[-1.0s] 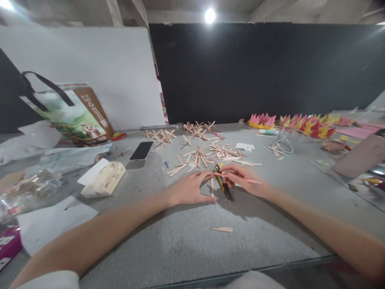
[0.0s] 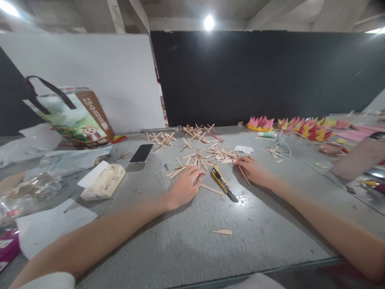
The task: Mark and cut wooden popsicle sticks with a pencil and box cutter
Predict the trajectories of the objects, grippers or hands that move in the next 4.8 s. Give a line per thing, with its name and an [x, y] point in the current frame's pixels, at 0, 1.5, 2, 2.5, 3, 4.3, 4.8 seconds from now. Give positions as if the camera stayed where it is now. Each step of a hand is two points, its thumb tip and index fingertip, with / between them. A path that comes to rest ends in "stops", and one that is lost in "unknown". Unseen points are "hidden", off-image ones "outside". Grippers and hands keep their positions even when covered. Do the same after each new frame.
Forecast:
pink pencil: [244, 173] [252, 171] [233, 195] [246, 184] [246, 188] [239, 184] [238, 185]
yellow and black box cutter: [224, 184] [224, 184] [219, 177] [220, 169] [223, 169] stops
left hand: [202, 176]/[206, 177] [216, 203]/[214, 196] [217, 203]/[217, 191] [217, 199]/[216, 190] [217, 202]/[215, 190] [217, 201]/[215, 179] [217, 202]/[214, 174]
right hand: [241, 168]/[233, 167] [239, 161]/[236, 161] [223, 186]/[224, 180] [229, 174]/[221, 173] [224, 184]/[221, 188] [216, 187]/[221, 189] [216, 189]/[221, 190]

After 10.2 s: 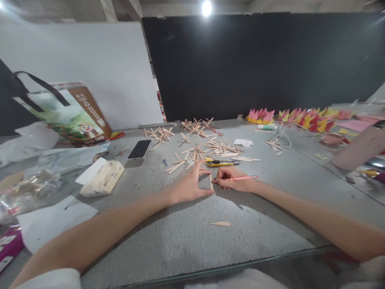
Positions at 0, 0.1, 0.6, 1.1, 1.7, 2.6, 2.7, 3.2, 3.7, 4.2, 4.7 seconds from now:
left hand: [215, 194]/[207, 160] [215, 194]/[206, 159] [215, 194]/[206, 159] [214, 194]/[207, 159] [215, 194]/[206, 159] [214, 194]/[207, 160] [214, 194]/[207, 160] [214, 194]/[207, 160] [214, 194]/[207, 160] [197, 175]/[203, 160] [215, 197]/[211, 166]
right hand: [214, 183]/[220, 183] [215, 185]/[220, 184] [215, 185]/[221, 184] [214, 184]/[220, 184] [213, 185]/[220, 185] [214, 185]/[221, 185] [214, 185]/[220, 185] [214, 185]/[221, 185] [213, 183]/[220, 183] [213, 183]/[220, 183] [218, 173]/[221, 174]

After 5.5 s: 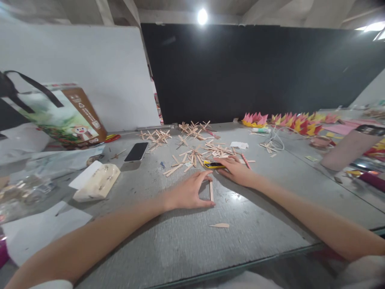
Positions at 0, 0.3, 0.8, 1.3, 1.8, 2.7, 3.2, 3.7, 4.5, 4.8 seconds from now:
wooden popsicle stick: [211, 191] [212, 192] [212, 192] [212, 193] [212, 192] [212, 193] [213, 196] [213, 196] [192, 165] [200, 182]
yellow and black box cutter: [218, 165] [222, 168] [231, 150] [221, 165] [214, 167] [213, 167] [213, 168] [212, 169] [220, 154] [222, 152]
left hand: [216, 208]/[215, 173] [217, 209]/[214, 174] [199, 176]/[204, 174] [216, 206]/[215, 184] [216, 207]/[217, 188] [215, 207]/[217, 187] [201, 187]/[212, 182] [201, 185]/[211, 181] [189, 170]/[194, 164] [194, 170]/[197, 166]
right hand: [220, 169]/[212, 161] [220, 171]/[219, 169] [222, 141]/[222, 143] [211, 146]/[220, 155] [204, 154]/[214, 161] [204, 155]/[212, 161] unknown

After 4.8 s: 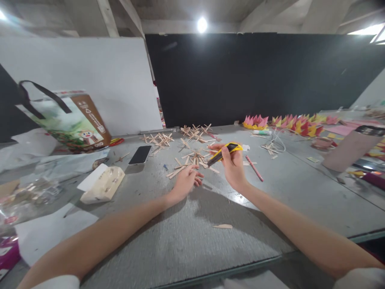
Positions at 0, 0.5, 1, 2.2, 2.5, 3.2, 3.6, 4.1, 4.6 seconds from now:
wooden popsicle stick: [203, 183] [204, 170] [217, 182] [217, 183] [218, 183] [191, 166] [197, 163] [189, 162] [191, 165]
yellow and black box cutter: [224, 153] [222, 156] [224, 162] [225, 166] [226, 166] [223, 157] [217, 150] [212, 163] [209, 174]
left hand: [197, 172]/[200, 167] [206, 174]/[204, 169] [192, 178]/[198, 169] [207, 186]/[215, 178] [206, 186]/[213, 176] [193, 171]/[192, 160] [192, 168]/[193, 161] [197, 168]/[190, 157] [198, 169]/[191, 159]
right hand: [223, 146]/[221, 147] [223, 152]/[222, 151] [218, 152]/[221, 153] [215, 156]/[226, 167] [214, 156]/[225, 168] [219, 146]/[221, 159] [221, 144]/[218, 147] [216, 164]/[217, 164] [211, 178]/[202, 169]

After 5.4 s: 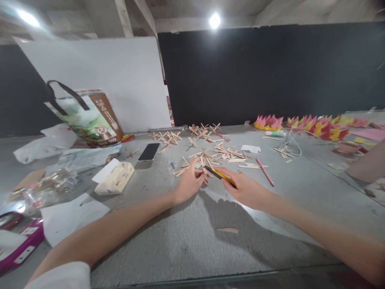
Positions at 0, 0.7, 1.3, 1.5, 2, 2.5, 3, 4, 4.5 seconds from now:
wooden popsicle stick: [202, 165] [203, 166] [201, 166] [201, 166] [201, 166] [201, 165] [201, 165] [215, 186] [217, 188]
yellow and black box cutter: [221, 176] [219, 176] [216, 174] [216, 177] [216, 176] [215, 175] [215, 174] [231, 170] hidden
left hand: [208, 172]/[203, 159] [209, 176]/[205, 163] [207, 175]/[203, 162] [207, 176]/[204, 162] [208, 175]/[204, 162] [207, 175]/[204, 162] [207, 174]/[204, 162] [206, 175]/[210, 170] [221, 200]/[222, 185]
right hand: [222, 181]/[211, 171] [222, 177]/[215, 181] [218, 177]/[213, 184] [219, 180]/[212, 182] [218, 180]/[212, 183] [218, 178]/[213, 183] [217, 179]/[213, 184] [233, 171]/[229, 175] unknown

